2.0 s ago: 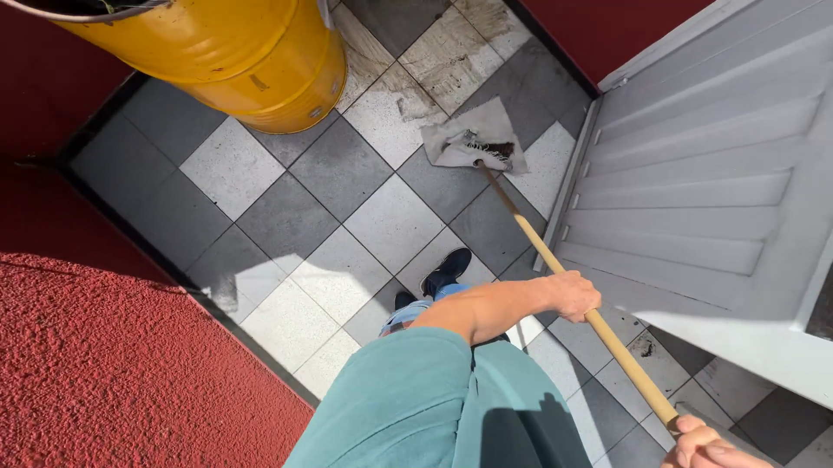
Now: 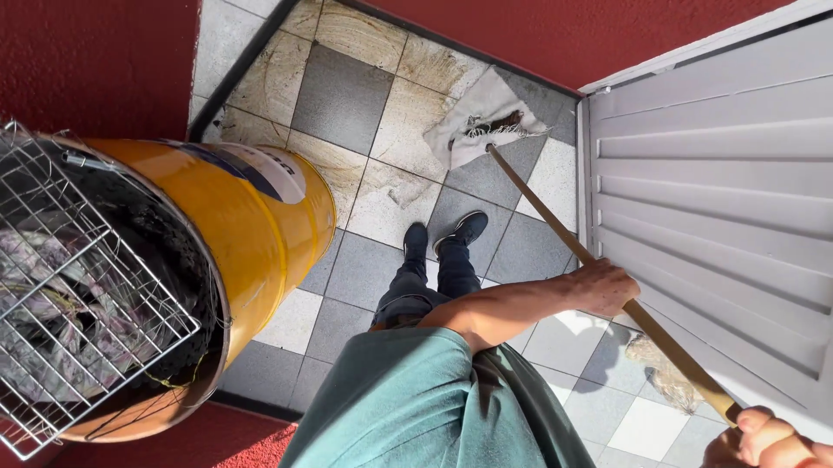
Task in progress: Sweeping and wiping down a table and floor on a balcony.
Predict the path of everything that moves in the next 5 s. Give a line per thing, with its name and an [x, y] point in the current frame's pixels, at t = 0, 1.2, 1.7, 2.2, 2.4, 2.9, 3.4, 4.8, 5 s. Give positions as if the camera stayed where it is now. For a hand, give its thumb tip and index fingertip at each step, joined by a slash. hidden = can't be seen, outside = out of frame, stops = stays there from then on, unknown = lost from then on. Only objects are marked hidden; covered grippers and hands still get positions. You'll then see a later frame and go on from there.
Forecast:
broom with long wooden handle: [573, 244] [487, 143] [585, 199] [490, 132] [371, 79] [269, 112] [273, 104] [486, 156] [412, 112]
frayed white cleaning rag: [484, 121] [369, 38] [521, 78] [369, 14] outside [137, 64] [132, 64] [366, 39] outside
left hand: [614, 302]/[611, 305] [513, 189]/[518, 186] [618, 263]/[614, 258] [525, 173]/[523, 176] [432, 133]/[438, 132] [352, 150]/[355, 142] [361, 116]/[359, 126] [539, 206]/[530, 205] [452, 152]/[451, 162]
right hand: [810, 428]/[816, 455] [671, 267]/[648, 272] [745, 402]/[730, 421] [709, 266]/[693, 284] [541, 148]/[528, 168] [406, 112]/[410, 124] [376, 123]/[383, 137] [730, 309]/[709, 321] [590, 190]/[572, 194]

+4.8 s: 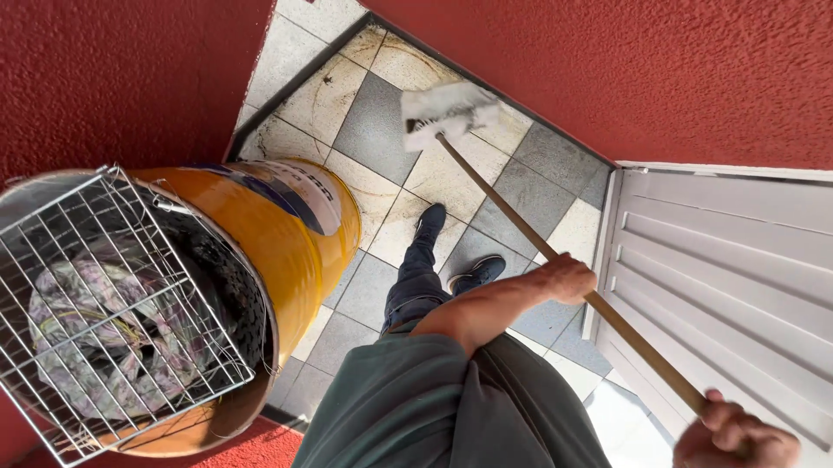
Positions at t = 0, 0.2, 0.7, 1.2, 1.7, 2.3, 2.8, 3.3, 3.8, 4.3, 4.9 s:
broom with long wooden handle: [536, 242] [477, 192] [583, 251] [600, 284] [476, 186] [644, 304] [551, 243] [465, 209] [492, 235] [607, 318] [476, 169]
frayed white cleaning rag: [444, 113] [379, 63] [490, 113] [559, 147] [414, 67] [595, 186] [471, 158] [357, 135] [408, 136] [586, 179] [420, 62]
left hand: [576, 294]/[568, 291] [502, 225]/[499, 234] [591, 290]/[593, 292] [621, 345]/[616, 347] [503, 216]/[499, 218] [648, 354]/[661, 360] [605, 283]/[606, 276] [517, 230]/[515, 226] [520, 270]/[529, 263] [618, 381]/[609, 374] [488, 209]/[491, 211]
right hand: [752, 457]/[729, 461] [644, 324]/[626, 322] outside outside [622, 324]/[605, 327] outside outside [708, 380]/[685, 373] [675, 387]/[659, 383] outside [624, 282]/[617, 284]

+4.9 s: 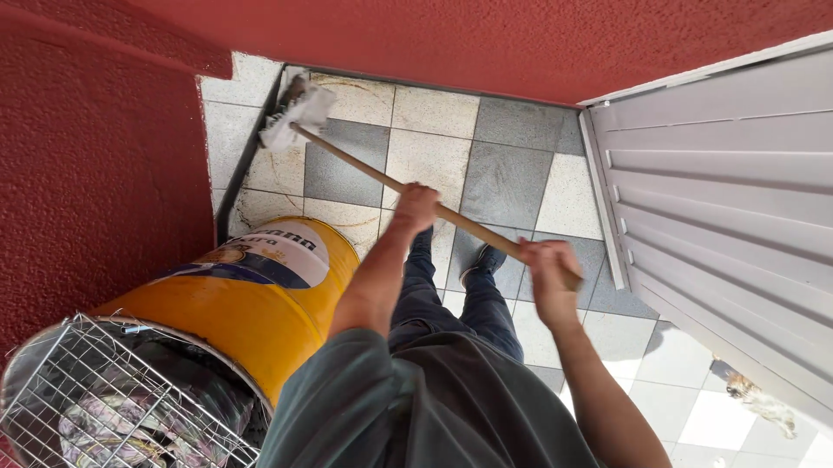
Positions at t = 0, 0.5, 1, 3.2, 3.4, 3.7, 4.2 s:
broom with long wooden handle: [396, 186] [567, 249] [572, 282] [530, 367] [527, 366] [504, 369] [456, 411]
frayed white cleaning rag: [295, 113] [457, 132] [471, 164] [429, 278] [425, 291] [403, 343] [387, 451]
left hand: [438, 211]/[442, 212] [602, 287]/[597, 292] [613, 327]/[605, 330] [577, 419]/[575, 412] [593, 414]/[589, 403] [574, 366]/[573, 357] [499, 355]/[497, 350]
right hand: [562, 252]/[556, 257] outside/[816, 446] outside unknown

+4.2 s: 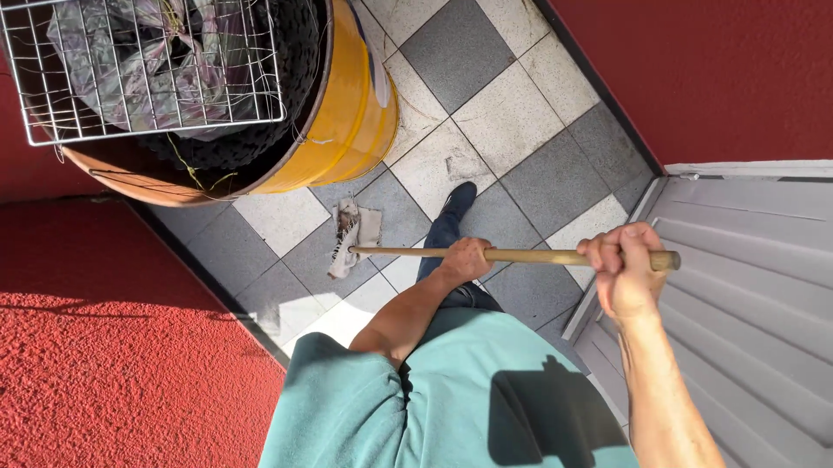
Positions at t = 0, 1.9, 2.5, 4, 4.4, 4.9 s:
broom with long wooden handle: [444, 252] [575, 231] [472, 54] [637, 202] [588, 140] [583, 80]
frayed white cleaning rag: [353, 238] [541, 85] outside [598, 60] outside outside
left hand: [496, 254]/[494, 252] [588, 295]/[584, 299] [499, 113]/[501, 113] [657, 260]/[650, 263] [601, 197]/[593, 200] [590, 145]/[593, 140]
right hand: [632, 230]/[624, 246] [752, 446]/[722, 452] [650, 124]/[636, 132] unknown

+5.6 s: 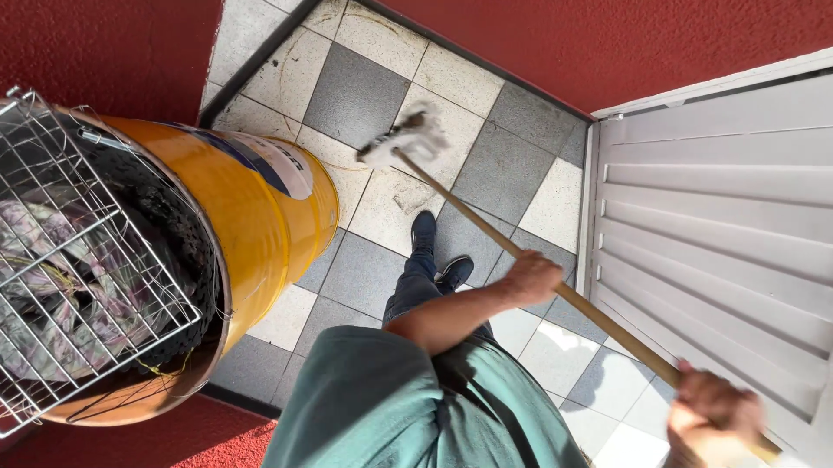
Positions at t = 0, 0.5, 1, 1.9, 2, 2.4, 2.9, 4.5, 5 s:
broom with long wooden handle: [508, 246] [517, 261] [554, 303] [445, 352] [453, 346] [549, 415] outside outside outside
frayed white cleaning rag: [406, 139] [423, 156] [460, 217] [351, 331] [362, 309] [472, 295] outside outside outside
left hand: [544, 281]/[543, 288] [545, 282]/[543, 290] [602, 343]/[605, 332] [509, 341]/[501, 341] [518, 342]/[507, 341] outside/[587, 467] outside outside outside
right hand: [715, 368]/[714, 389] [688, 453]/[686, 455] outside outside outside outside outside outside outside

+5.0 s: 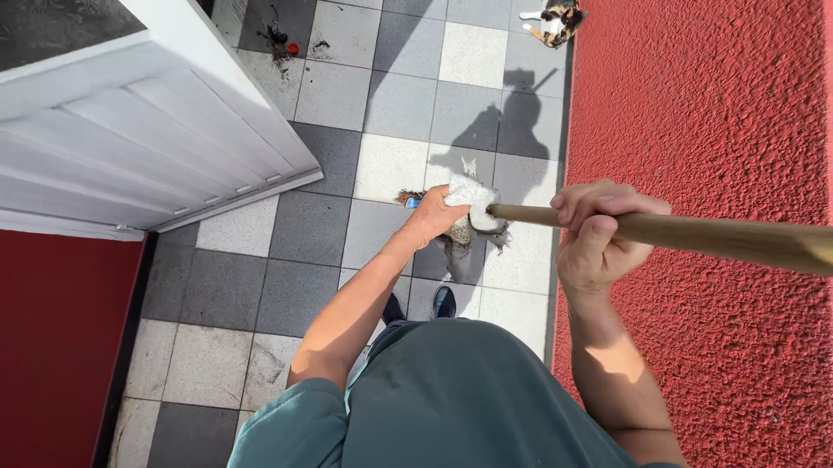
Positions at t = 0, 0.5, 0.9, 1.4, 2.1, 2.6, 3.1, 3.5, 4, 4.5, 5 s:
broom with long wooden handle: [547, 217] [505, 155] [534, 156] [544, 121] [562, 22] outside outside outside outside outside outside
frayed white cleaning rag: [471, 212] [467, 188] [524, 100] outside [312, 53] outside outside outside outside outside outside
left hand: [469, 207]/[469, 197] [471, 185]/[479, 174] [532, 94]/[546, 72] outside [307, 27]/[302, 28] outside outside outside outside outside outside
right hand: [606, 228]/[616, 204] [509, 146]/[520, 133] [526, 158]/[517, 137] [519, 136]/[517, 134] outside outside outside outside outside outside outside

